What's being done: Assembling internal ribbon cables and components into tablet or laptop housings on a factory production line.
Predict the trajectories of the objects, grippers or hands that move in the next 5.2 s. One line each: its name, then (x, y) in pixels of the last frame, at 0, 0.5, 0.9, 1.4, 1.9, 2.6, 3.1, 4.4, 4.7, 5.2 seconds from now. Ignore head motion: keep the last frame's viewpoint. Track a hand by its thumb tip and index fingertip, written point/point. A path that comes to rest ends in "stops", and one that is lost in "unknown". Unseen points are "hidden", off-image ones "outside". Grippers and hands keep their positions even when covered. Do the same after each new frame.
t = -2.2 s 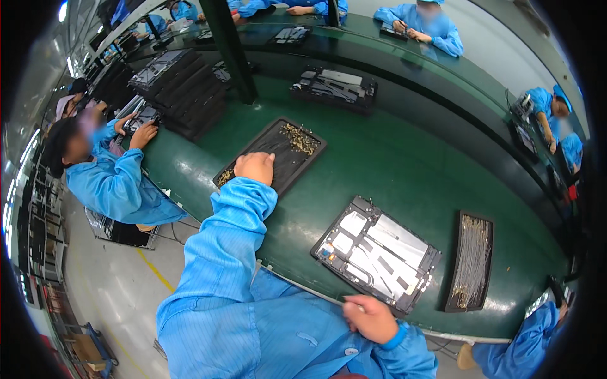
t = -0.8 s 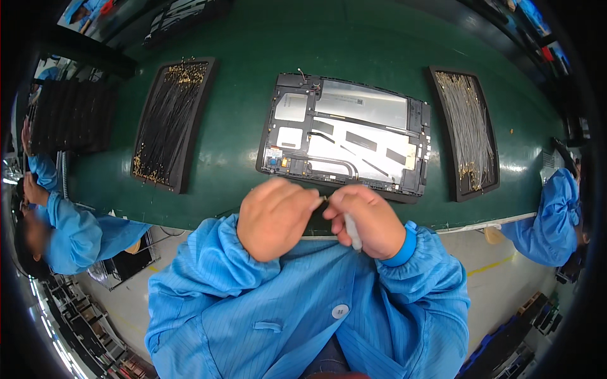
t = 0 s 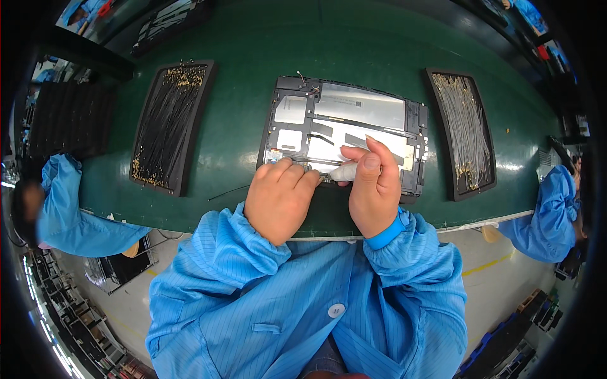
white tape-wrapped pressing tool: (345, 172) (328, 179) (335, 171) (343, 166) (334, 172) (348, 156) (350, 156) hidden hidden hidden
thin black antenna cable: (239, 189) (240, 190) (240, 192) (239, 199) (238, 190) (255, 190) hidden (319, 118) stops
left hand: (310, 188)/(314, 175) (304, 189)/(309, 176) (307, 185)/(311, 176) (310, 182)/(310, 174) (305, 186)/(311, 175) (298, 195)/(299, 194) (272, 188)/(273, 180) (268, 172)/(294, 185) stops
right hand: (365, 159)/(363, 140) (313, 172)/(320, 167) (339, 151)/(340, 145) (356, 145)/(350, 139) (347, 149)/(342, 146) (364, 122)/(349, 125) (372, 122)/(358, 120) (472, 163)/(472, 162) (478, 186)/(481, 184) (478, 181)/(478, 184)

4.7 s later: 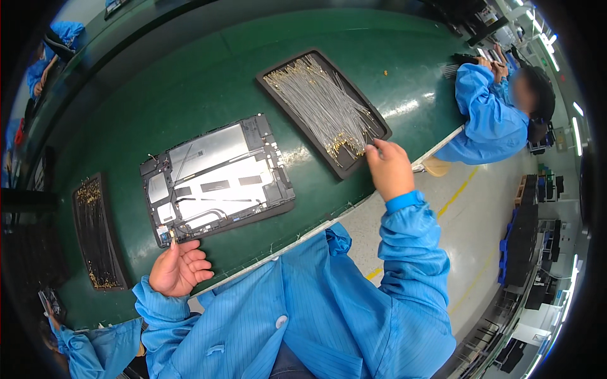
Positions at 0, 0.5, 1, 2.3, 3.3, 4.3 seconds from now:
open tablet housing on foam tray: (216, 180) (216, 180) (216, 180) (216, 180) (216, 180) (205, 184)
white tape-wrapped pressing tool: hidden hidden hidden (275, 204) (251, 214) hidden
small wooden pick: (173, 237) (173, 238) (171, 238) (252, 217) hidden hidden
thin grey antenna cable: hidden (345, 119) (350, 137) (220, 222) (209, 221) hidden
left hand: (171, 243)/(197, 244) (171, 244)/(198, 245) (168, 244)/(195, 245) (246, 221)/(244, 212) (243, 226)/(243, 213) (145, 209)/(163, 202)
right hand: (370, 146)/(376, 142) (367, 142)/(371, 143) (372, 163)/(369, 166) (288, 181)/(281, 169) (237, 215)/(243, 205) (277, 195)/(278, 183)

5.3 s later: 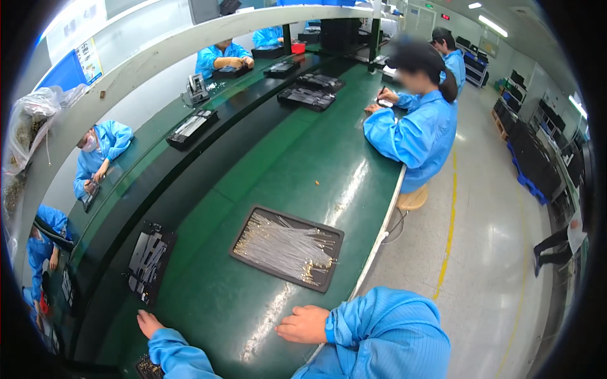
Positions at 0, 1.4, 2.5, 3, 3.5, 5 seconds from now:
left hand: (138, 309)/(140, 311) outside stops
right hand: (286, 335)/(279, 329) (332, 307)/(328, 305) (329, 311)/(324, 307) (331, 310)/(327, 305) (331, 311)/(326, 306) (330, 316)/(325, 312)

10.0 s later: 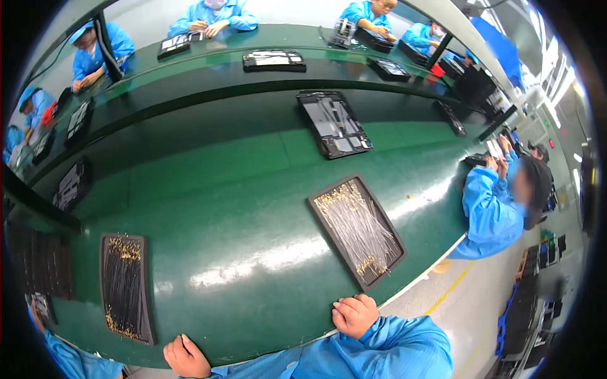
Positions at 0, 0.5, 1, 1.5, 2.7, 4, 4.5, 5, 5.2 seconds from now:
left hand: (185, 340)/(181, 339) (187, 336)/(184, 340) (186, 336)/(183, 339) (187, 336)/(180, 338) (208, 341)/(202, 342) (218, 341)/(212, 338) (209, 325)/(203, 323) (205, 321)/(198, 319) (205, 321)/(198, 319)
right hand: (338, 310)/(339, 305) (338, 312)/(338, 307) (338, 312)/(338, 306) (339, 312)/(340, 305) (353, 311)/(352, 300) (363, 302)/(363, 297) stops

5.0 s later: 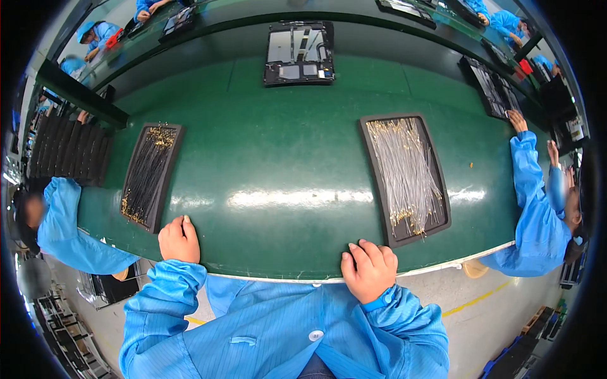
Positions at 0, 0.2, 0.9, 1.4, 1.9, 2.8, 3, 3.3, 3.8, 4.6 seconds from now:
open tablet housing on foam tray: (299, 54) (299, 54) (299, 54) (299, 54) (299, 54) (240, 60) (238, 54) (240, 52) (262, 174) (262, 167)
left hand: (186, 221)/(182, 219) (186, 220)/(182, 218) (186, 219)/(182, 216) (190, 213)/(187, 215) (191, 208)/(186, 209) (207, 79)/(219, 84) (206, 72)/(213, 74) (225, 72)/(227, 75) (201, 165)/(200, 166) (158, 159)/(153, 158)
right hand: (351, 255)/(355, 247) (350, 256)/(354, 248) (354, 253)/(358, 245) (357, 251)/(361, 244) (359, 251)/(363, 244) (369, 261)/(370, 254) (367, 266)/(370, 257) (366, 267)/(368, 259) (348, 239)/(356, 229) (259, 230)/(267, 215)

